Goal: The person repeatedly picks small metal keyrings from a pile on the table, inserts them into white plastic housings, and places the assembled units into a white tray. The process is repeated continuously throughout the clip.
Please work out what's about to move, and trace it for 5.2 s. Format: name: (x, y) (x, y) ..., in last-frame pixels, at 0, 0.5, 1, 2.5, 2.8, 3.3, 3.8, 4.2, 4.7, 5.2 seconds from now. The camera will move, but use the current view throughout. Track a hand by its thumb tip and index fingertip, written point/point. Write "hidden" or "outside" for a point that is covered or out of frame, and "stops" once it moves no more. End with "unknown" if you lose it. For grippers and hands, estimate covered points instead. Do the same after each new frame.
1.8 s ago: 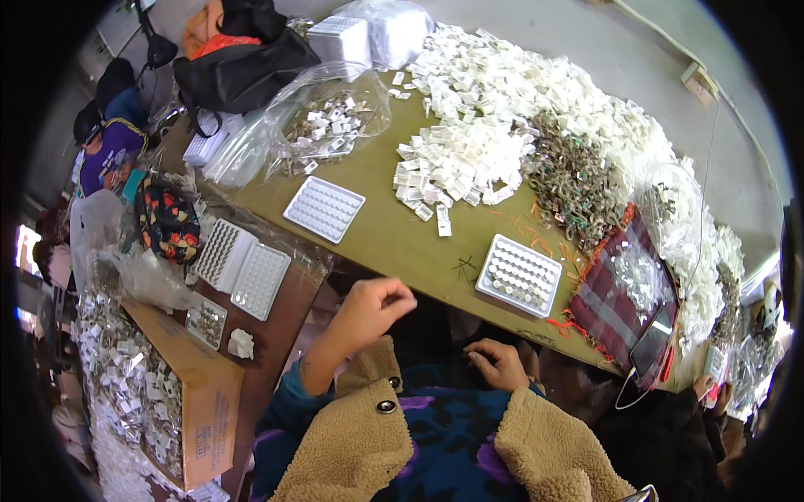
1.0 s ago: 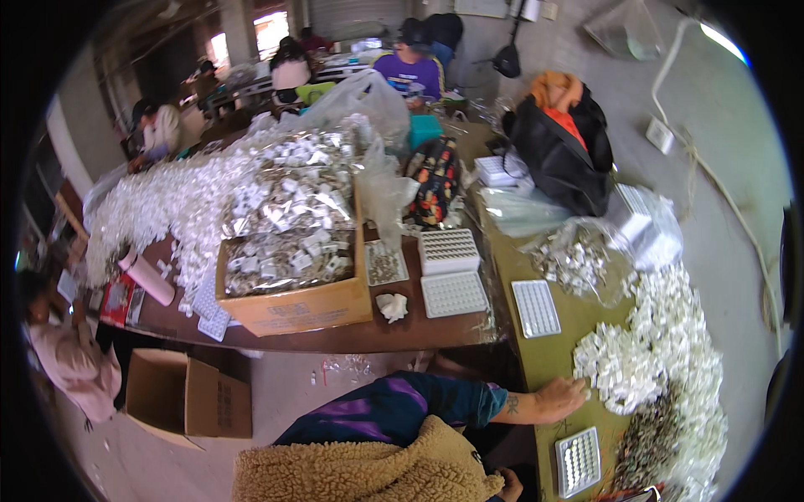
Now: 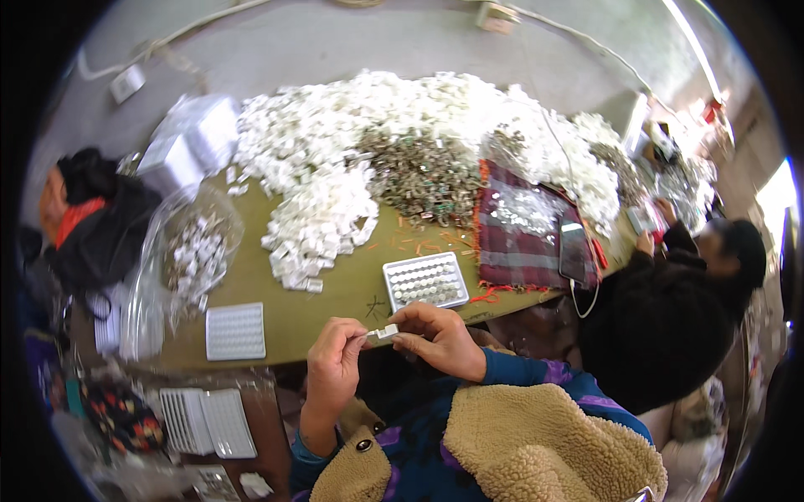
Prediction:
white hinged plastic housing: (383, 333) (422, 298) (339, 310) (344, 292) (419, 281) (419, 312) (440, 329) (465, 327) (487, 323) (445, 301)
coiled wire with small circuit board: hidden hidden hidden (455, 183) (455, 268) (439, 319) (434, 314) (451, 311) (465, 302) (482, 301)
left hand: (363, 334)/(363, 335) (411, 309)/(415, 302) (353, 310)/(348, 304) (357, 296)/(353, 290) (411, 285)/(426, 280) (418, 321)/(426, 309) (443, 338)/(438, 323) (462, 344)/(457, 322) (477, 342)/(476, 323) (458, 308)/(446, 293)
right hand: (396, 341)/(393, 322) (428, 323)/(437, 304) (462, 270)/(464, 259) (455, 179)/(457, 175) (456, 269)/(457, 258) (459, 335)/(454, 325) (444, 321)/(442, 313) (455, 318)/(452, 308) (466, 307)/(474, 295) (485, 284)/(477, 284)

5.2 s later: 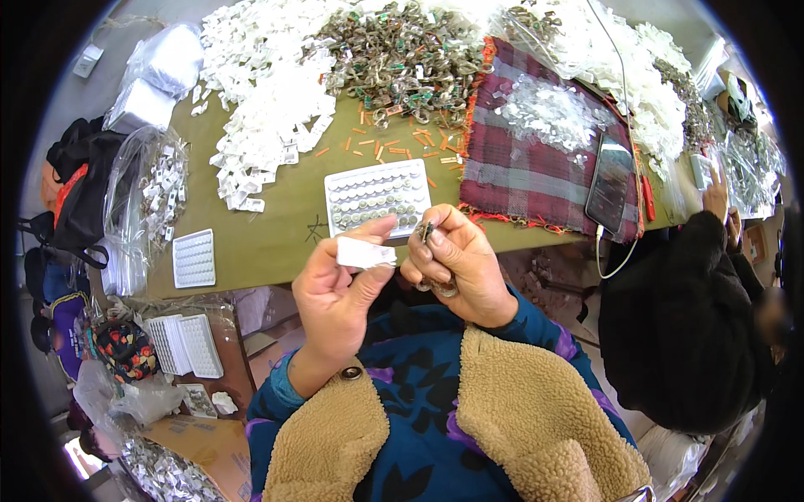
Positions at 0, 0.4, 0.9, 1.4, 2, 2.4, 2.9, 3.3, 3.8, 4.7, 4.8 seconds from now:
white hinged plastic housing: (364, 254) (371, 266) (362, 258) (349, 263) (345, 262) (331, 266) (336, 287) (332, 279) (362, 283) (384, 257) (382, 254)
coiled wire with small circuit board: (431, 255) (407, 257) (377, 266) (379, 271) (360, 275) (345, 271) (360, 284) (360, 288) (378, 282) (407, 272) (405, 273)
left hand: (385, 264)/(374, 238) (385, 277)/(376, 250) (361, 276)/(365, 251) (345, 272)/(359, 254) (343, 272)/(353, 255) (343, 277)/(342, 257) (352, 292)/(342, 275) (332, 288)/(344, 265) (366, 303)/(374, 285) (381, 270)/(392, 254) (379, 266)/(390, 251)
right hand: (438, 229)/(429, 226) (407, 232)/(399, 228) (385, 266)/(385, 262) (383, 267)/(383, 264) (365, 284)/(363, 267) (357, 287)/(346, 273) (373, 288)/(375, 282) (364, 286)/(368, 288) (374, 304)/(377, 298) (431, 218)/(426, 202) (432, 223)/(420, 203)

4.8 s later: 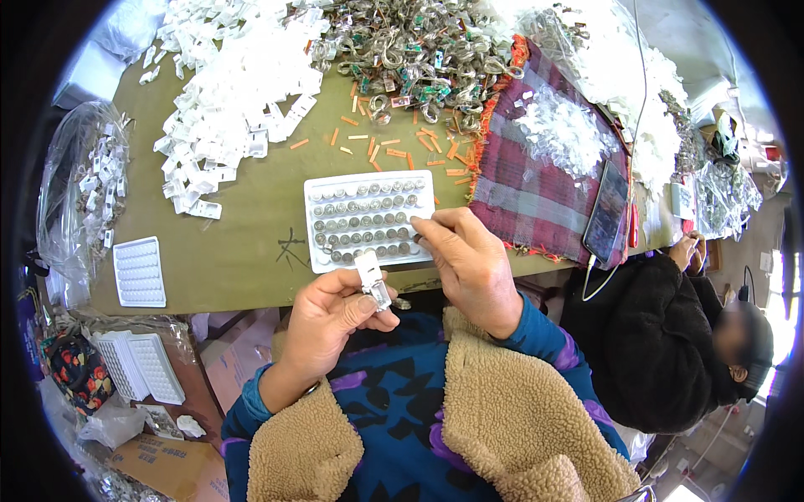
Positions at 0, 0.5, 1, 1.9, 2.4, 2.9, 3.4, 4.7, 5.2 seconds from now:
white hinged plastic housing: (372, 280) (366, 278) (370, 287) (362, 287) (380, 269) (369, 272) (366, 276) (340, 317) (350, 342)
coiled wire with small circuit board: (400, 304) (399, 306) (387, 320) (389, 312) (404, 301) (395, 301) (403, 303) hidden (371, 362)
silver button battery: (417, 238) (406, 277) (372, 304) hidden hidden hidden hidden hidden hidden
left hand: (370, 297)/(380, 275) (358, 296)/(371, 276) (361, 302)/(376, 285) (362, 299)/(374, 285) (383, 282)/(389, 268) (370, 282)/(379, 268) (368, 283)/(377, 266) (341, 332)/(351, 316) (335, 339)/(353, 324)
right hand: (430, 245)/(422, 224) (418, 283)/(415, 267) (394, 316)/(374, 304) (426, 244)/(420, 228) (412, 265)/(401, 248) (454, 234)/(462, 223) (502, 214)/(506, 204) (376, 345)/(348, 319) (347, 353)/(342, 333)

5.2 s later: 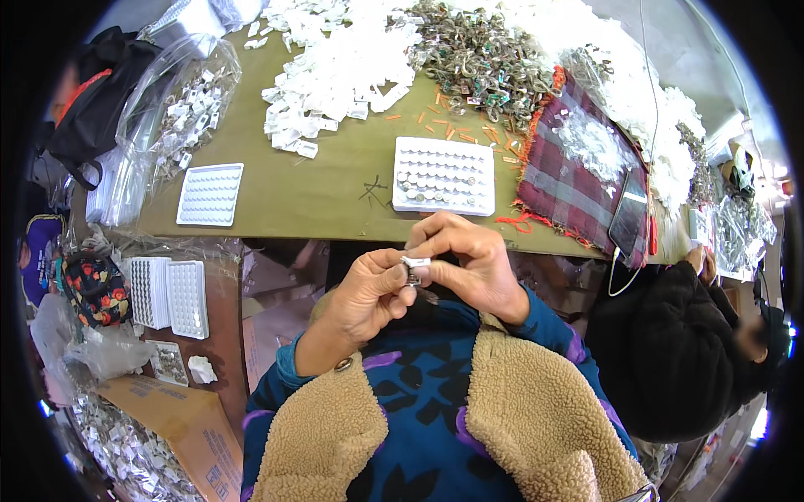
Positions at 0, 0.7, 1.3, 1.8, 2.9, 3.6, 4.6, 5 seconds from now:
white hinged plastic housing: (416, 269) (443, 268) (447, 264) (450, 266) (451, 266) (440, 264) (420, 253) (424, 246)
coiled wire with small circuit board: (428, 296) (468, 283) (464, 280) (466, 278) (467, 281) (457, 276) hidden hidden
left hand: (402, 264)/(417, 261) (433, 256)/(438, 259) (440, 254)/(443, 257) (442, 256)/(447, 254) (444, 255)/(451, 255) (431, 258)/(441, 250) (405, 250)/(420, 237) (413, 244)/(425, 232)
right hand: (414, 274)/(413, 255) (509, 245)/(526, 225) (575, 203)/(574, 194) (575, 186)/(577, 181) (577, 188)/(573, 180) (581, 193)/(583, 190) (433, 250)/(435, 239) (439, 243)/(441, 236)

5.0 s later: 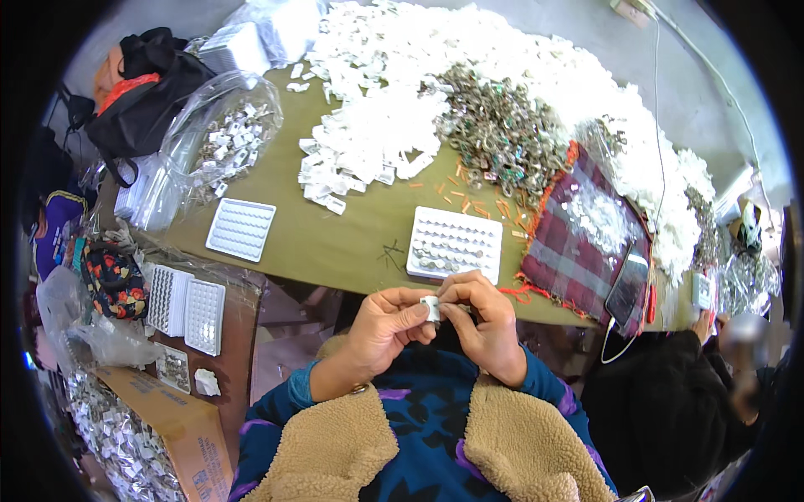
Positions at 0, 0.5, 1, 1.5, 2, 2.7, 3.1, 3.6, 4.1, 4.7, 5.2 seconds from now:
white hinged plastic housing: (430, 309) (334, 261) hidden hidden hidden hidden hidden hidden (395, 299) (397, 306) (376, 306)
white hinged plastic housing: hidden hidden (343, 226) (346, 236) (347, 236) (345, 231) (345, 230) (350, 237) (413, 285) (419, 297) (395, 289)
coiled wire with small circuit board: hidden hidden hidden hidden hidden hidden (500, 80) (480, 198) (451, 317) (452, 337) (410, 300)
left hand: (421, 306)/(432, 295) (327, 253)/(344, 244) (345, 233)/(356, 233) (344, 241)/(355, 234) (343, 241)/(353, 235) (342, 235)/(350, 229) (342, 233)/(349, 228) (347, 242)/(355, 233) (412, 296)/(416, 283) (412, 300)/(420, 300) (395, 302)/(400, 291)
right hand: (444, 307)/(446, 302) (362, 227)/(362, 219) (362, 251)/(361, 240) (487, 166)/(485, 167) (468, 154)/(463, 152) (497, 96)/(498, 90) (501, 84)/(501, 80) (480, 190)/(487, 181) (444, 304)/(440, 301) (434, 308)/(433, 311) (415, 321)/(422, 298)

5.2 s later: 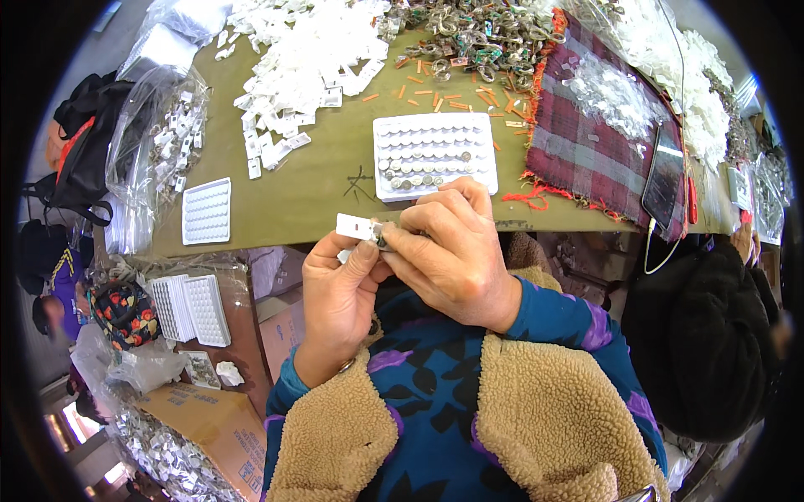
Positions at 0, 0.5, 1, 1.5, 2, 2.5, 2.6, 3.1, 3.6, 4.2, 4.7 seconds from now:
white hinged plastic housing: (344, 256) (338, 270) (331, 285) (342, 279) (385, 273) (394, 245) (391, 242) (394, 233) (405, 250) (392, 253) (402, 240)
coiled wire with small circuit board: hidden (335, 232) (354, 232) hidden hidden hidden hidden hidden hidden hidden (455, 244)
white hinged plastic housing: (361, 230) (355, 267) (353, 264) (362, 255) (417, 242) (430, 228) (428, 225) (428, 216) (439, 221) (423, 222) (430, 229)
coiled wire with small circuit board: (383, 238) (412, 264) (389, 261) (400, 278) (426, 275) (448, 272) (448, 269) (449, 260) hidden hidden (455, 268)
silver button battery: hidden hidden hidden hidden hidden hidden hidden (476, 168) (441, 238) hidden hidden
left hand: (365, 245)/(370, 229) (378, 268)/(355, 252) (375, 269)/(357, 253) (356, 269)/(376, 246) (416, 265)/(423, 251) (420, 237)/(431, 232) (417, 236)/(427, 230) (415, 225)/(428, 219) (428, 241)/(441, 230) (422, 242)/(430, 234) (430, 239)/(440, 232)
right hand: (396, 262)/(394, 233) (399, 269)/(379, 191) (400, 265)/(403, 261) (407, 278)/(406, 275) (436, 262)/(442, 253) (480, 188)/(467, 166) (483, 183)/(474, 164) (485, 176)/(478, 160) (455, 252)/(444, 234) (446, 255)/(430, 238) (485, 142)/(479, 124)

